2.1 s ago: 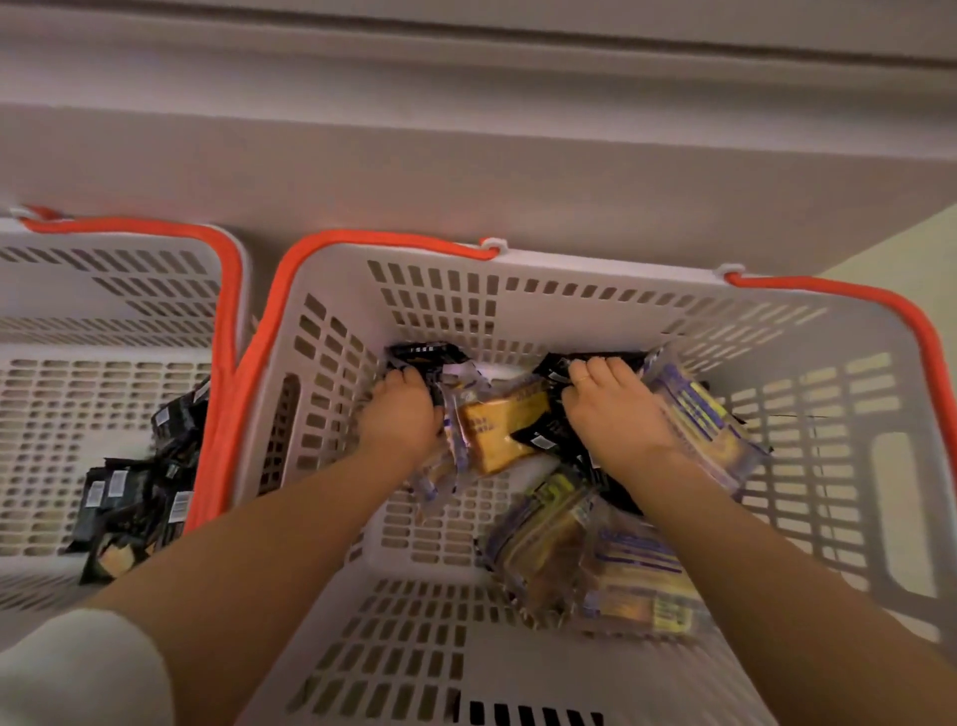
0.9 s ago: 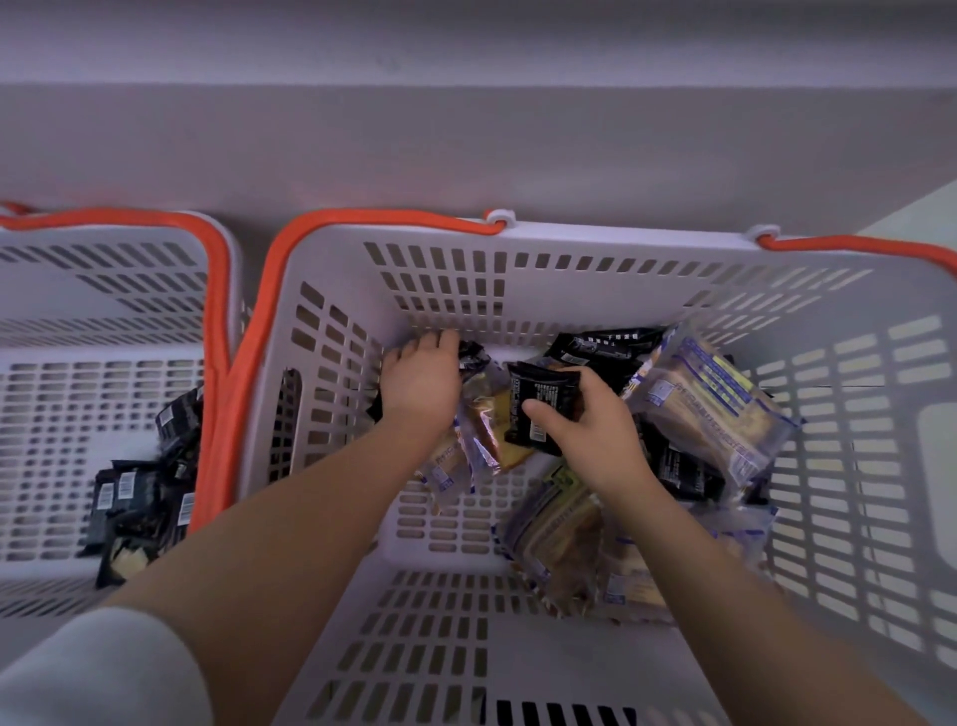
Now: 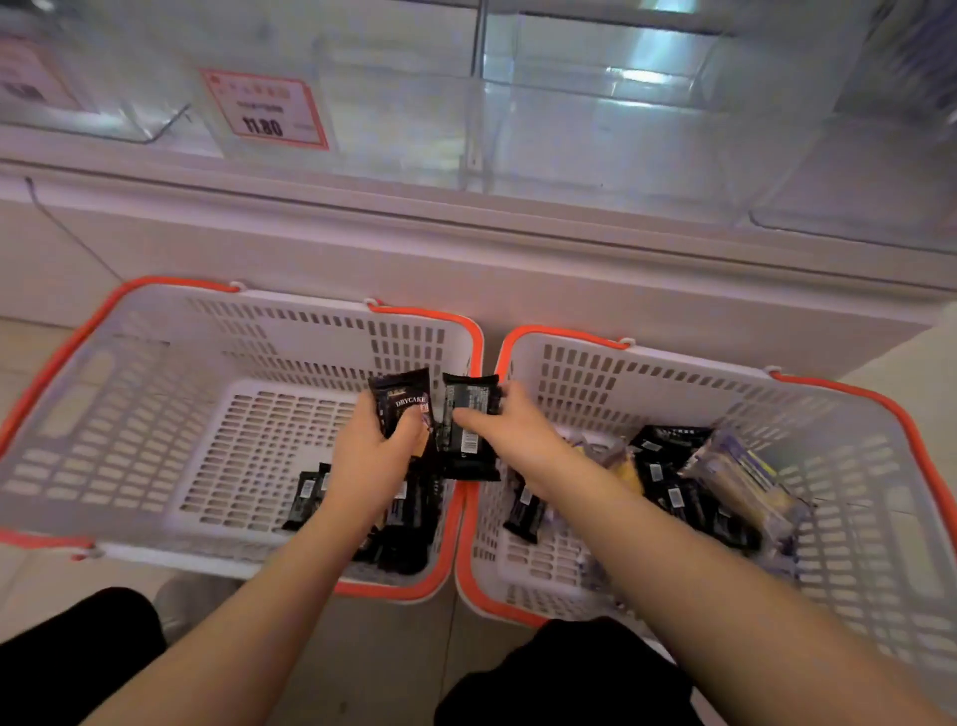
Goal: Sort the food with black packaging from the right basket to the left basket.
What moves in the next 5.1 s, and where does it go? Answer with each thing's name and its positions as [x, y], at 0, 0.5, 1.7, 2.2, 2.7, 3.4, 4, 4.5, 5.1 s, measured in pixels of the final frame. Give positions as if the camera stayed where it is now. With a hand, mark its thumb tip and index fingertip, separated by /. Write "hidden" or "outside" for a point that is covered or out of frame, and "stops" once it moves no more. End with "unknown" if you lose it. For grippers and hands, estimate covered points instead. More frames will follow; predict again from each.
black snack packet: [401, 404] [327, 414] [327, 414] [327, 414] [327, 414] [327, 414] [327, 414] hidden hidden
bunch of black snack packets: [525, 509] [525, 509] [534, 505] [558, 421] [568, 420] [586, 419] [350, 442] hidden hidden
bunch of black snack packets: hidden hidden [660, 455] [652, 456] [631, 457] [635, 438] [400, 433] [396, 424] hidden
yellow cake in clear wrapper: [622, 456] [622, 456] [622, 456] [622, 456] [622, 456] [622, 456] [622, 456] [618, 465] [614, 475]
left hand: [414, 404]/[406, 392] [418, 509]/[409, 490] [545, 507]/[526, 490] [565, 418]/[552, 412] [555, 446]/[536, 430] [581, 391]/[571, 384] [358, 427]/[326, 419] [429, 469]/[429, 442] [627, 501]/[625, 486]
right hand: [449, 410]/[469, 396] [522, 460]/[509, 464] [656, 493]/[648, 479] [659, 423]/[655, 416] [632, 461]/[647, 433] [630, 425]/[644, 426] [400, 444]/[417, 413] [551, 450]/[536, 448] [679, 463]/[666, 450]

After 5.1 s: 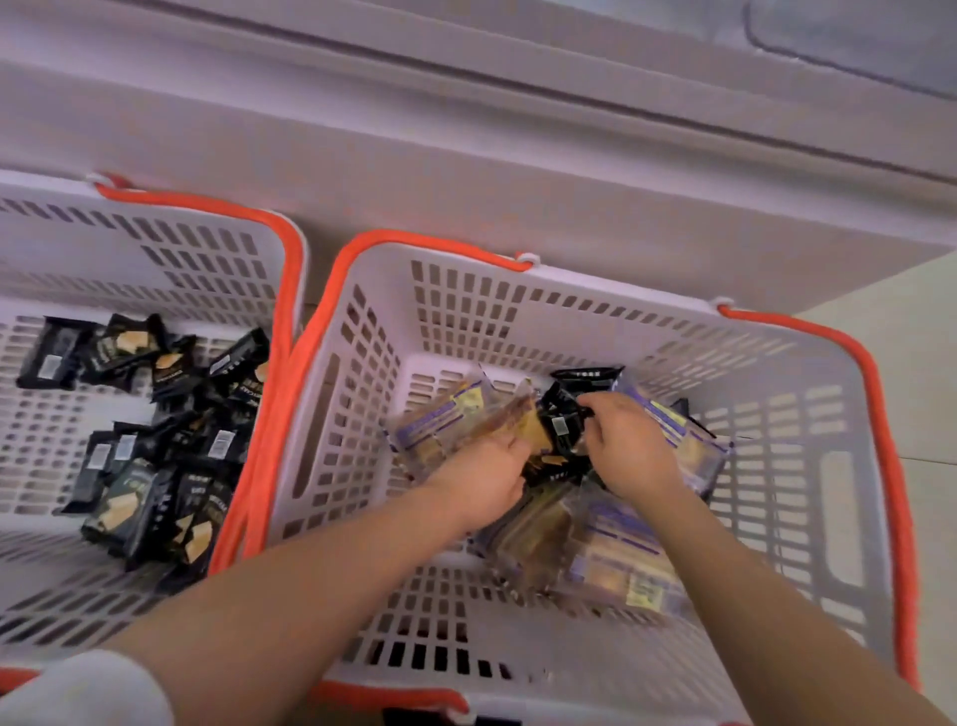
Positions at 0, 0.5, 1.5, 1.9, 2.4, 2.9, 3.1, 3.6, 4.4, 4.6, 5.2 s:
bunch of black snack packets: hidden [558, 471] [540, 411] [553, 416] [494, 389] outside [27, 451] hidden hidden hidden hidden
bunch of black snack packets: [568, 412] [577, 412] [571, 404] [592, 419] [604, 392] [174, 348] [142, 417] [142, 417] hidden hidden hidden
yellow cake in clear wrapper: [680, 442] [680, 442] [680, 442] [680, 442] [680, 442] [680, 442] [680, 442] [680, 442] [656, 445] [649, 439] [514, 436]
yellow cake in clear wrapper: [516, 427] [456, 492] stops
left hand: [522, 469]/[524, 446] [549, 500]/[545, 456] [542, 413]/[539, 391] [554, 431]/[546, 382] [501, 389]/[490, 367] outside [20, 433]/outside [201, 515]/[237, 458] [586, 457]/[593, 440] [605, 465]/[619, 421] [526, 477]/[513, 382]
right hand: [591, 418]/[580, 399] [578, 436]/[580, 394] [557, 422]/[588, 391] [562, 441]/[575, 400] [590, 414]/[632, 368] [118, 425]/[159, 294] [157, 508]/[163, 393] [391, 496]/[387, 477] [693, 468]/[714, 491] [652, 456]/[664, 474] [602, 531]/[609, 503]

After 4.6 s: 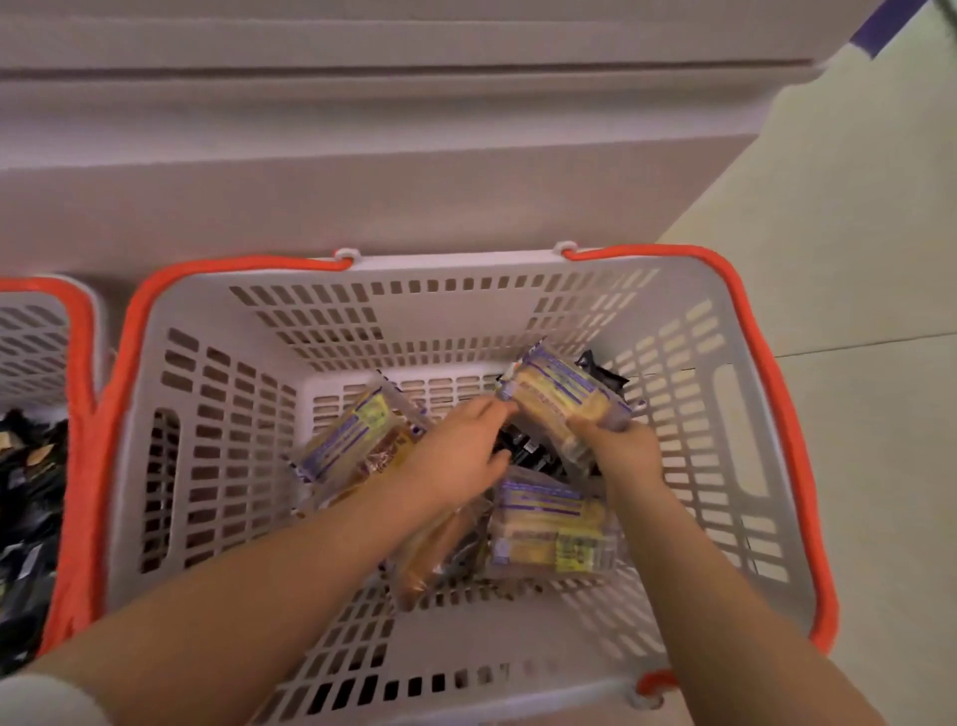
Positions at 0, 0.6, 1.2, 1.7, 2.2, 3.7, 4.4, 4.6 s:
bunch of black snack packets: hidden [492, 399] [492, 399] [492, 399] [514, 419] [499, 422] [2, 454] outside
bunch of black snack packets: hidden [565, 391] [565, 391] [565, 391] [546, 396] [534, 400] [190, 426] outside
yellow cake in clear wrapper: [561, 401] [419, 436] [363, 410] hidden hidden hidden hidden hidden
yellow cake in clear wrapper: [550, 527] [549, 530] [433, 480] [393, 524] stops
left hand: [509, 442]/[518, 393] [436, 475]/[406, 381] [417, 442]/[412, 405] [530, 447]/[534, 403] [525, 463]/[506, 367] [503, 458]/[479, 418] [60, 429]/outside outside
right hand: [565, 418]/[586, 432] [524, 509]/[532, 477] [460, 433]/[458, 450] [586, 411]/[614, 369] [532, 401]/[561, 374] [554, 408]/[578, 391] [147, 450]/[166, 408] outside

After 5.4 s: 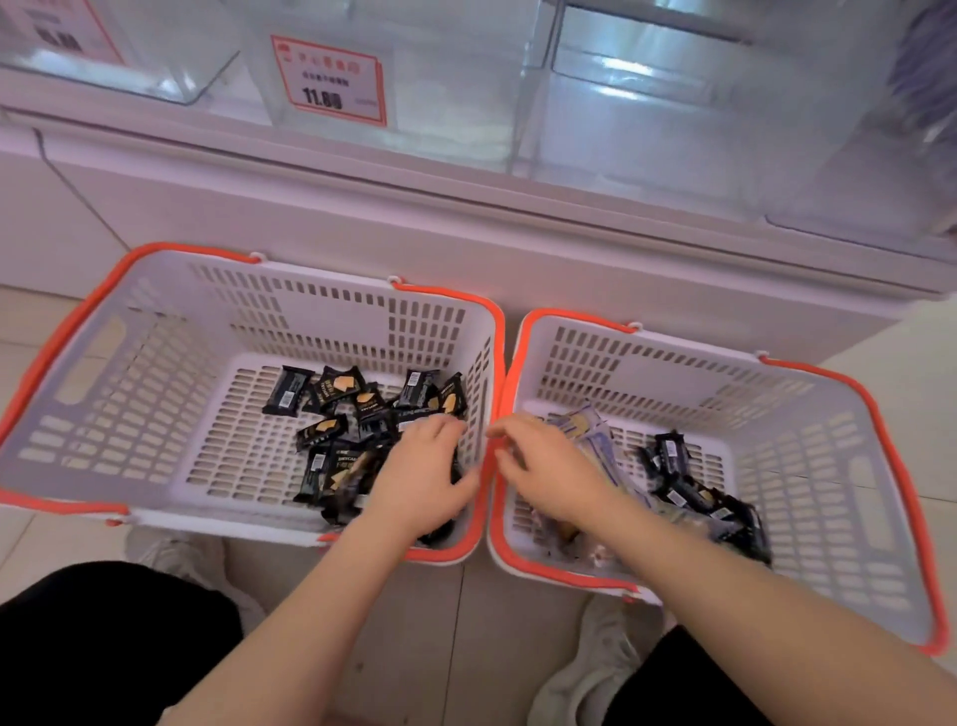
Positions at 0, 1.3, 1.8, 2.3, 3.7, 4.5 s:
bunch of black snack packets: [665, 457] [673, 432] [655, 459] [659, 460] hidden hidden
bunch of black snack packets: [703, 504] [701, 486] [692, 484] [747, 441] hidden hidden
bunch of black snack packets: hidden hidden hidden hidden [742, 526] [756, 503]
left hand: [477, 462]/[466, 417] [671, 460]/[686, 456] [661, 473]/[649, 435] [656, 474]/[644, 454] [433, 482]/[410, 438] [692, 491]/[692, 486]
right hand: [496, 445]/[482, 426] [698, 491]/[717, 499] [679, 504]/[691, 480] [720, 456]/[735, 453] [504, 457]/[486, 439] [752, 522]/[763, 522]

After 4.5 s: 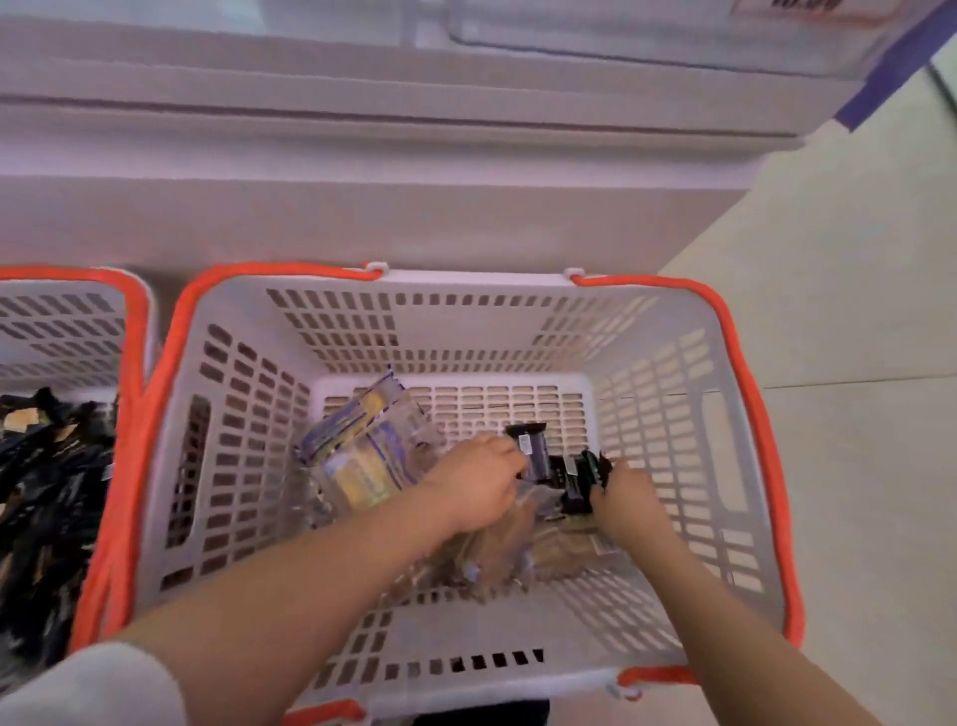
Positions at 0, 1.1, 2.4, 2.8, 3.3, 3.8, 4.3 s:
black snack packet: [528, 449] [482, 392] [144, 466] [75, 531] [107, 461] stops
bunch of black snack packets: [583, 479] [542, 446] hidden outside hidden hidden hidden
yellow cake in clear wrapper: [374, 472] [374, 472] [374, 472] [374, 472] [374, 472] [385, 469] [505, 399]
yellow cake in clear wrapper: [351, 419] [351, 419] [351, 419] [351, 419] [351, 419] [351, 419] [390, 417]
left hand: [511, 474]/[518, 461] [494, 394]/[488, 372] [3, 500]/[31, 446] outside [51, 546]/[92, 501] [338, 451]/[335, 424] [388, 453]/[364, 396]
right hand: [600, 482]/[617, 475] [525, 451]/[561, 434] [81, 392]/outside outside [249, 511]/[253, 490] [371, 521]/[413, 430] [485, 420]/[517, 399]

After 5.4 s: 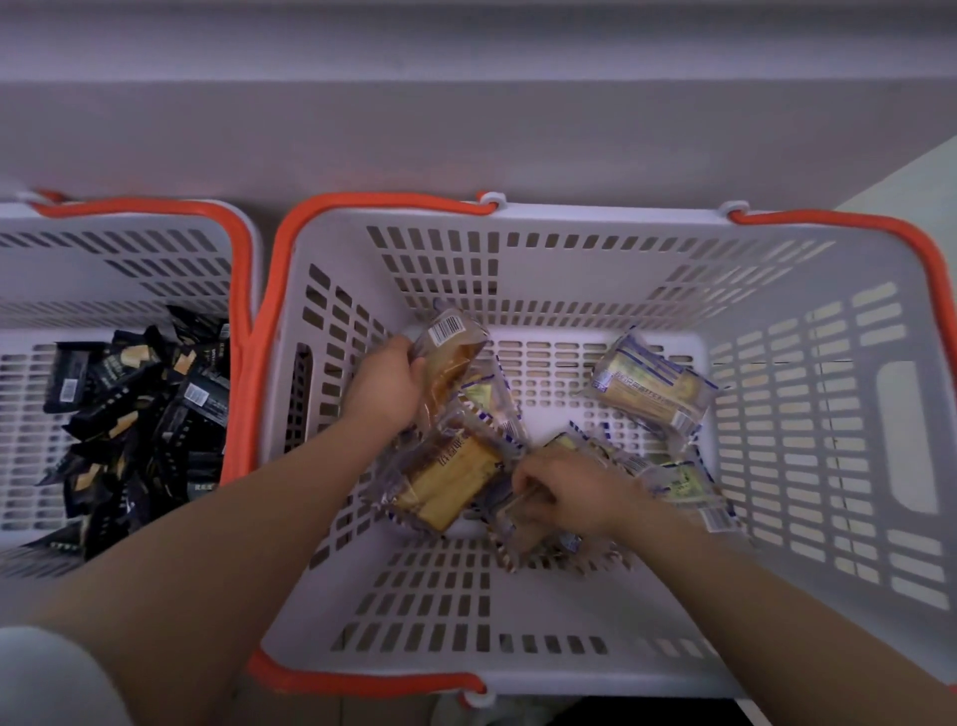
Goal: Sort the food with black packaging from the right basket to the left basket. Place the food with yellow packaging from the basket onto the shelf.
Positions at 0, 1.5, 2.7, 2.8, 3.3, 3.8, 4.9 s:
white basket with orange handles: [112, 404] [112, 404] [112, 404] [112, 404] [71, 386] outside outside
brownish cake in clear wrapper: [538, 509] [541, 473] [512, 516] stops
left hand: [418, 351]/[414, 353] [545, 471]/[527, 460] [199, 540]/[237, 497] [128, 612]/[165, 560] [3, 704]/[59, 631] outside [311, 510]/[302, 469]
right hand: [520, 506]/[512, 489] [644, 544]/[623, 461] [282, 423]/[274, 437] [171, 443]/[175, 460] [127, 443]/[173, 399] outside [436, 626]/[461, 573]

